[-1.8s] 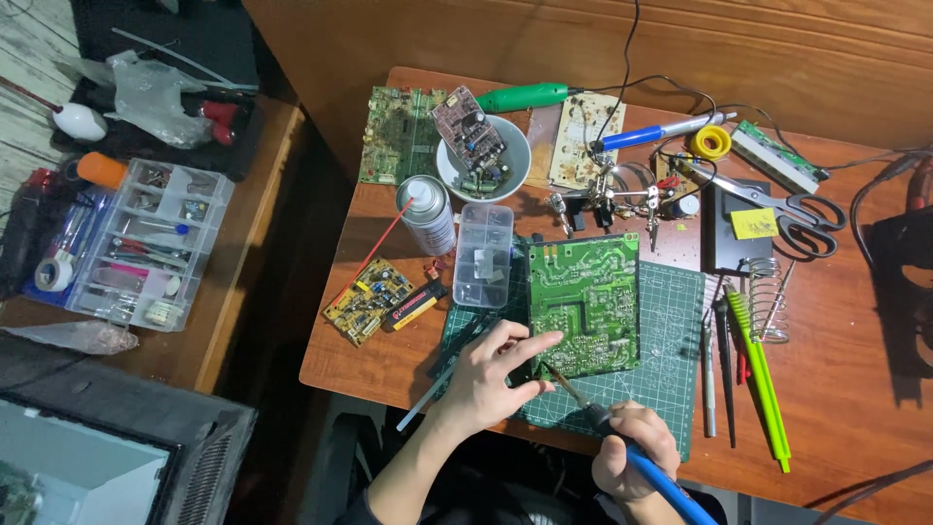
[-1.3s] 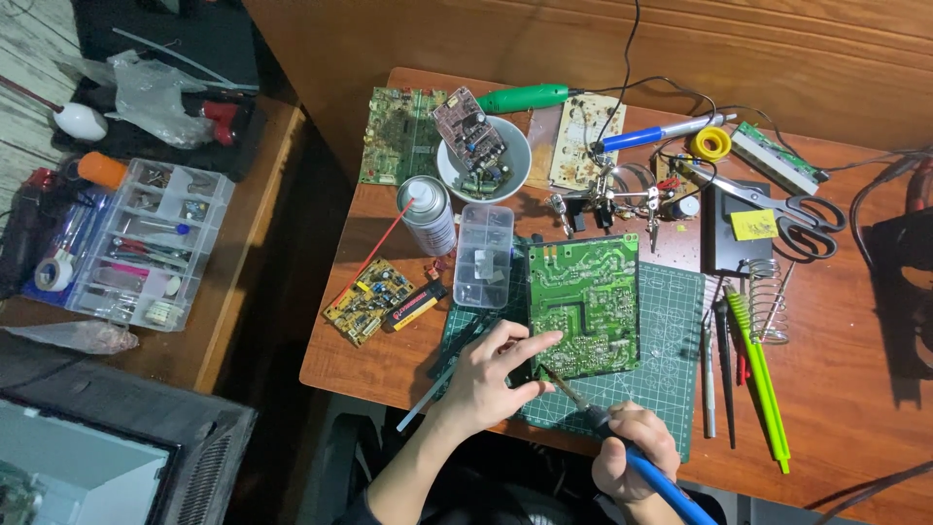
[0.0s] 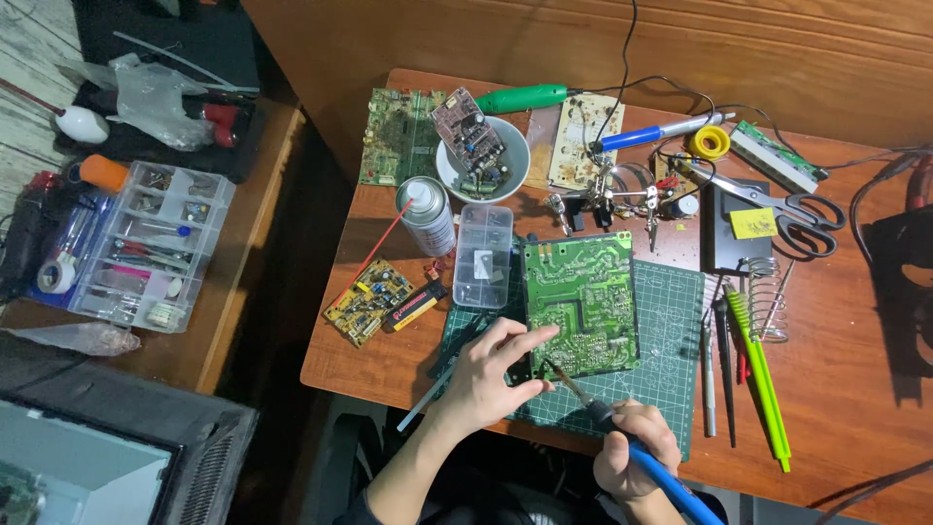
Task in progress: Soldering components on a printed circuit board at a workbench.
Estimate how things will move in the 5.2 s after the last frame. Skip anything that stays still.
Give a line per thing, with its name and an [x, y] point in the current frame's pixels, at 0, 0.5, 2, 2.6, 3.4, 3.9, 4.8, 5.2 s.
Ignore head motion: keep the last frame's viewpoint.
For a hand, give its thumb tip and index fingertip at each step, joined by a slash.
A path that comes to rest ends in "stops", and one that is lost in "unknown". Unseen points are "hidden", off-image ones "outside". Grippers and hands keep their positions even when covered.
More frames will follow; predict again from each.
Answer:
blue-handled soldering iron: [639, 454] [640, 456] [635, 457] [637, 452] [637, 450] [672, 461] [720, 456] [714, 454]
large green circuit board: [580, 306] [581, 304] [580, 307] [580, 307] [580, 307] [573, 305] [537, 301] [525, 305]
left hand: [550, 384]/[552, 328] [550, 382]/[553, 328] [553, 385]/[552, 326] [554, 386]/[553, 326] [553, 387]/[553, 326] [545, 383]/[547, 325] [524, 378]/[511, 327] [517, 384]/[499, 333]
right hand: [619, 437]/[618, 422] [621, 439]/[621, 427] [617, 442]/[616, 427] [613, 435]/[615, 420] [613, 431]/[614, 416] [661, 457]/[659, 435] [703, 437]/[697, 424] [686, 430]/[674, 431]

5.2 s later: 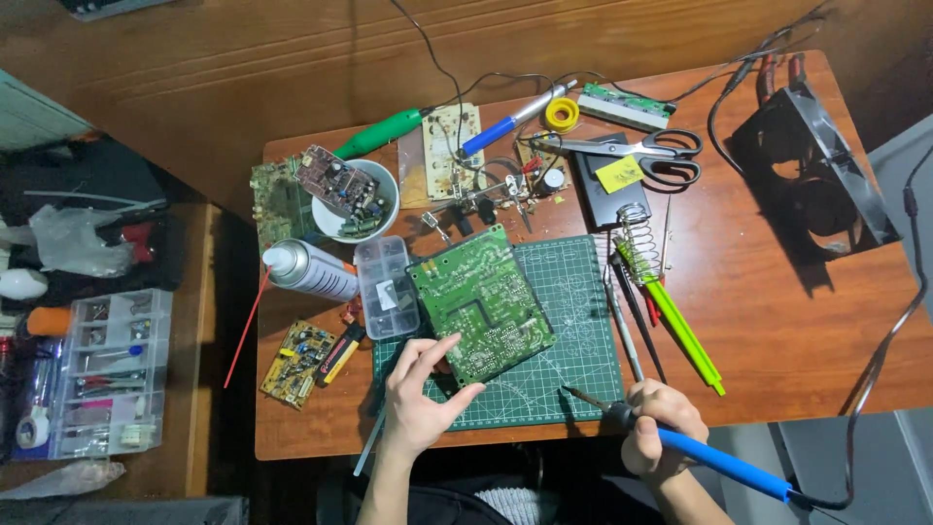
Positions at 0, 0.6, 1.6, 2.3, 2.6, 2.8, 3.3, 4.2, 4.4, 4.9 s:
blue-handled soldering iron: [674, 439] [659, 435] [634, 445] [644, 451] [645, 451] [657, 451] [676, 446] [674, 447] stops
large green circuit board: [483, 305] [498, 306] [548, 302] stops
left hand: [480, 384]/[457, 336] [492, 384]/[473, 333] [527, 383]/[522, 330] [523, 375]/[507, 312] [525, 370]/[504, 307] [524, 373]/[507, 310] stops
right hand: [644, 417]/[636, 418] [631, 418]/[624, 411] [608, 429]/[610, 408] [620, 434]/[617, 416] [621, 435]/[619, 417] [634, 432]/[630, 416] [660, 427]/[655, 411] [654, 424]/[646, 410] [642, 424]/[639, 409] [642, 425]/[637, 411]

